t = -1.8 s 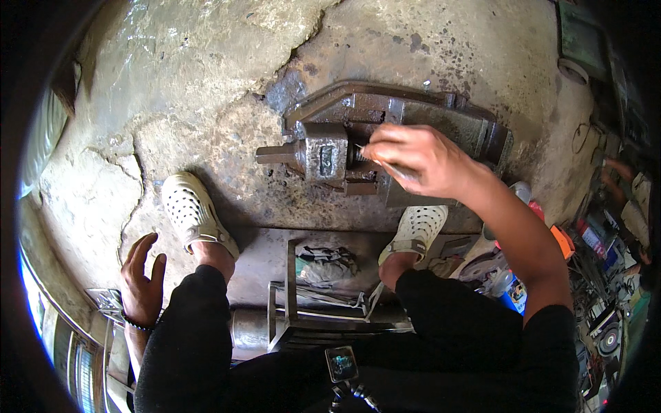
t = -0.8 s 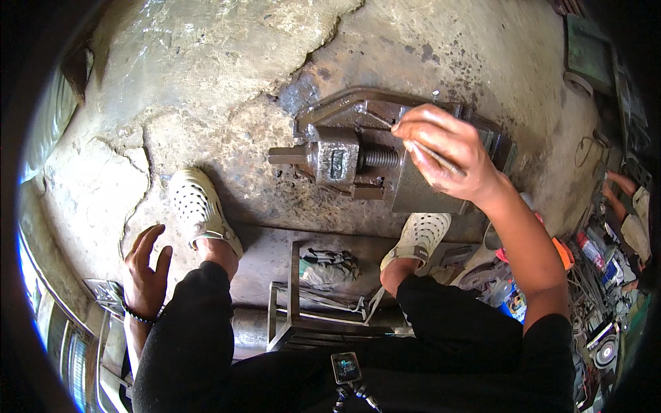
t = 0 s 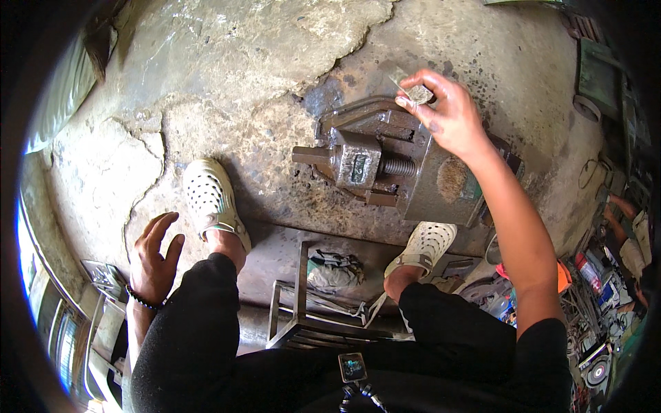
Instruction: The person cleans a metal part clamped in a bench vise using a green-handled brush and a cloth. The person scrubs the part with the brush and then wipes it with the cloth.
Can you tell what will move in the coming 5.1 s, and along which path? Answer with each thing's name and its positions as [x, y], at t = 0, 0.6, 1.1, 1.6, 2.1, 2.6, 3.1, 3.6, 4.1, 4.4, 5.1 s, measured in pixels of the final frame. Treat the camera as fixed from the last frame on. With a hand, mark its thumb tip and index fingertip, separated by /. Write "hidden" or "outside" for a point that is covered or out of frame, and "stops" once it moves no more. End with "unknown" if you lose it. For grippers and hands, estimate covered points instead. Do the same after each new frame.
flat metal scraper blade: [410, 91] [377, 124] [433, 117] [463, 124] [465, 157] [416, 143] [439, 131] [428, 169] [434, 153] [433, 171] [431, 174]
right hand: [399, 104]/[399, 90] [398, 144]/[375, 130] [450, 138]/[439, 115] [473, 127]/[472, 117] [471, 165]/[466, 148] [417, 150]/[417, 143] [433, 140]/[423, 132] [435, 173]/[417, 161] [434, 161]/[418, 146] [443, 178]/[421, 163] [439, 190]/[418, 166]

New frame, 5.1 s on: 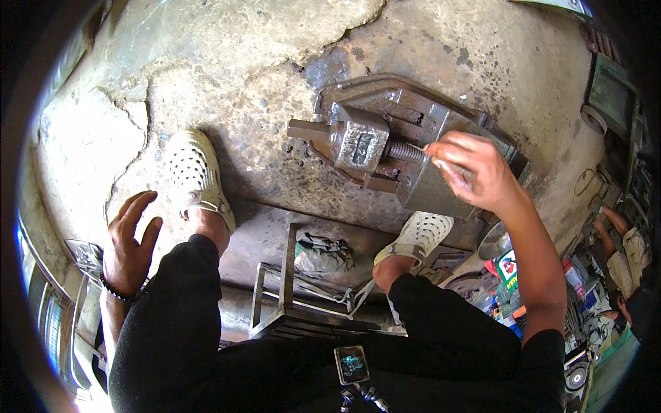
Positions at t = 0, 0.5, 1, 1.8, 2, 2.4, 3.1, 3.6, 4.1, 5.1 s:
flat metal scraper blade: [440, 163] [440, 160] [430, 134] [444, 80] [430, 85] [435, 110] [423, 100] [412, 93] [426, 95] [416, 80]
right hand: [446, 180]/[427, 153] [454, 168]/[429, 148] [438, 142]/[414, 128] [435, 85]/[433, 69] [426, 92]/[427, 78] [426, 118]/[425, 106] [412, 107]/[410, 102] [406, 103]/[404, 99] [414, 99]/[414, 96] [402, 92]/[402, 87]

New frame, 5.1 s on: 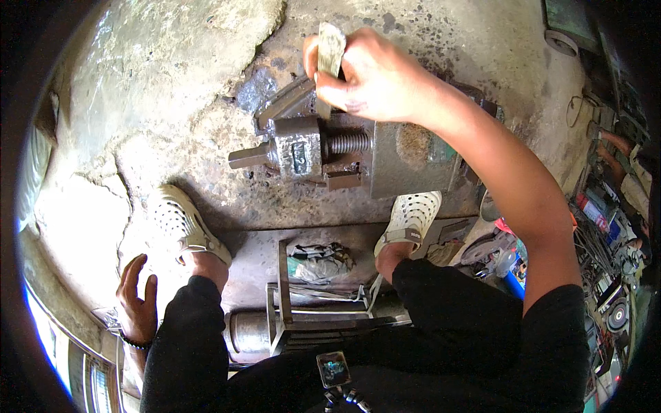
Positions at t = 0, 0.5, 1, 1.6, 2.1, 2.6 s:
flat metal scraper blade: [327, 70] [373, 97] [344, 106] [355, 109] [352, 91] [339, 88]
right hand: [317, 88]/[316, 83] [363, 106]/[354, 98] [352, 119]/[340, 113] [353, 116]/[344, 109] [347, 104]/[342, 95] [330, 95]/[329, 92]

